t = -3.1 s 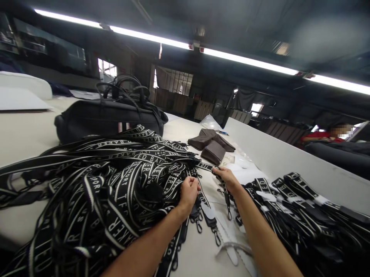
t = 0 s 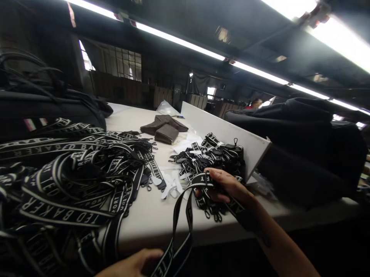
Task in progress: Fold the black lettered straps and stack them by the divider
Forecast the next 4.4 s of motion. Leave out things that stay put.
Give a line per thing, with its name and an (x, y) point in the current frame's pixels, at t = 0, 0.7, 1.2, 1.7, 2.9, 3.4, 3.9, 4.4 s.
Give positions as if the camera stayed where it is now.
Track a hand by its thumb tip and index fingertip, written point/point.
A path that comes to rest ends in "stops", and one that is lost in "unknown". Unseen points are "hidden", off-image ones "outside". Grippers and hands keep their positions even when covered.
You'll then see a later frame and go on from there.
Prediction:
black lettered strap with clips: (186, 192) (181, 169) (191, 142) (164, 136) (151, 147) (145, 165) (145, 167) (140, 175)
left hand: outside/(176, 259) (169, 193)/(168, 181) (161, 179)/(165, 182) (146, 111)/(158, 119) (140, 101)/(140, 103) (123, 133)/(124, 134) (129, 141)/(129, 138) (126, 135)/(124, 136)
right hand: (209, 170)/(207, 183) (208, 157)/(199, 168) (243, 131)/(216, 132) (196, 174)/(185, 180) (171, 173)/(166, 186) (163, 171)/(160, 179) (160, 177)/(158, 174) (149, 192)/(150, 180)

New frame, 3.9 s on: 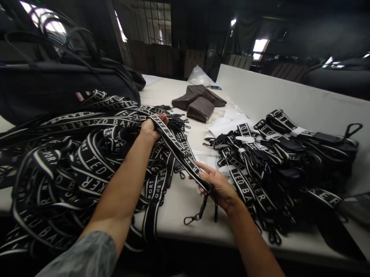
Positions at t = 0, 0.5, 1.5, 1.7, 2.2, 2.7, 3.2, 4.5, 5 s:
black lettered strap with clips: (178, 152) (173, 162) (174, 157) (194, 144) (216, 139) (193, 138) (185, 149) (209, 135) (202, 130)
left hand: (159, 117)/(159, 114) (156, 110)/(154, 111) (171, 122)/(170, 117) (173, 116)/(180, 116) (217, 156)/(214, 155) (196, 139)/(194, 141) (194, 131)/(194, 129) (204, 139)/(204, 139) (199, 134)/(198, 135)
right hand: (198, 173)/(193, 163) (185, 193)/(184, 170) (171, 161)/(166, 162) (191, 138)/(186, 135) (223, 126)/(220, 121) (220, 136)/(230, 116) (190, 139)/(189, 132) (204, 135)/(210, 126) (204, 137)/(205, 132)

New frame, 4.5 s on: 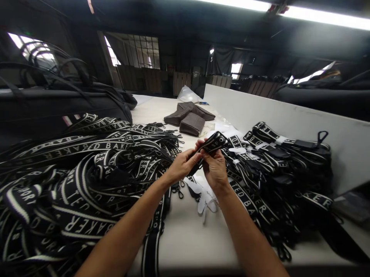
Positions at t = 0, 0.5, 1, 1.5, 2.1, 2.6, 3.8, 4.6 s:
black lettered strap with clips: (205, 150) (197, 145) (182, 137) (179, 136) (201, 153) (199, 155) (189, 149) (188, 165)
white serrated paper band: hidden hidden (190, 187) (195, 161) (207, 156) (214, 155) (189, 145) (191, 154)
left hand: (201, 154)/(200, 154) (196, 150)/(195, 150) (181, 143)/(180, 141) (181, 142)/(179, 141) (199, 157)/(200, 154) (203, 156)/(202, 155) (192, 151)/(190, 146) (191, 161)/(194, 159)
right hand: (201, 151)/(205, 141) (200, 152)/(200, 146) (187, 186)/(188, 183) (193, 165)/(194, 168) (201, 153)/(206, 154) (205, 152)/(208, 152) (194, 156)/(197, 150) (195, 156)/(192, 157)

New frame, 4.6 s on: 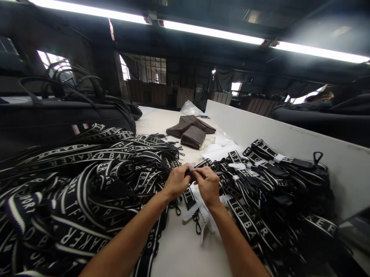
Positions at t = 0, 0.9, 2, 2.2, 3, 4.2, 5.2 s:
black lettered strap with clips: (188, 178) (191, 185) (192, 186) (189, 189) (190, 180) (198, 168) (206, 170)
white serrated paper band: (191, 168) (193, 167) (196, 173) (193, 175) (190, 174) (197, 168) (205, 158)
left hand: (191, 174)/(194, 173) (193, 166)/(193, 172) (194, 171)/(194, 173) (194, 172)/(192, 174) (187, 169)/(188, 173) (195, 171)/(193, 179) (179, 157)/(180, 162)
right hand: (195, 170)/(192, 171) (196, 168)/(196, 171) (196, 173)/(197, 174) (194, 174)/(194, 175) (191, 170)/(193, 180) (201, 166)/(197, 171) (212, 157)/(204, 163)

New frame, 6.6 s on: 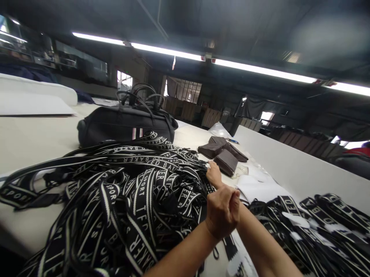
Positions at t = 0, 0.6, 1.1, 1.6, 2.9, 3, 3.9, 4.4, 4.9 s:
black lettered strap with clips: (168, 156) (150, 148) (136, 149) (283, 117) outside hidden outside (359, 217) outside
left hand: (235, 194)/(239, 201) (222, 185)/(225, 190) (221, 184)/(224, 191) (235, 186)/(230, 183) outside unknown
right hand: (208, 168)/(206, 161) (185, 154)/(184, 149) (183, 156)/(184, 156) (339, 129)/(342, 122) unknown

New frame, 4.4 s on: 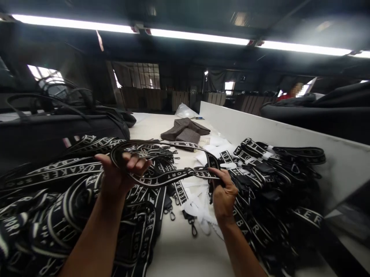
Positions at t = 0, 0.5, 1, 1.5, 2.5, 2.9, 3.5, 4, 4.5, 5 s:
black lettered strap with clips: (168, 160) (189, 153) (169, 148) (155, 173) (185, 170) (193, 169) (183, 178) (189, 184) (192, 184) (176, 181)
left hand: (105, 150)/(127, 160) (163, 160)/(166, 162) (155, 159)/(163, 172) (92, 219)/(125, 194) (207, 117)/(213, 105) (194, 96)/(196, 79) (159, 105)/(171, 105) (162, 149)/(163, 158) (196, 204)/(200, 186) (170, 171)/(169, 174)
right hand: (216, 181)/(208, 170) (225, 179)/(221, 166) (201, 216)/(180, 202) (203, 176)/(203, 180) (199, 186)/(205, 165) (196, 203)/(180, 202) (202, 203)/(185, 209) (200, 193)/(199, 200) (206, 178)/(196, 184) (181, 187)/(183, 175)

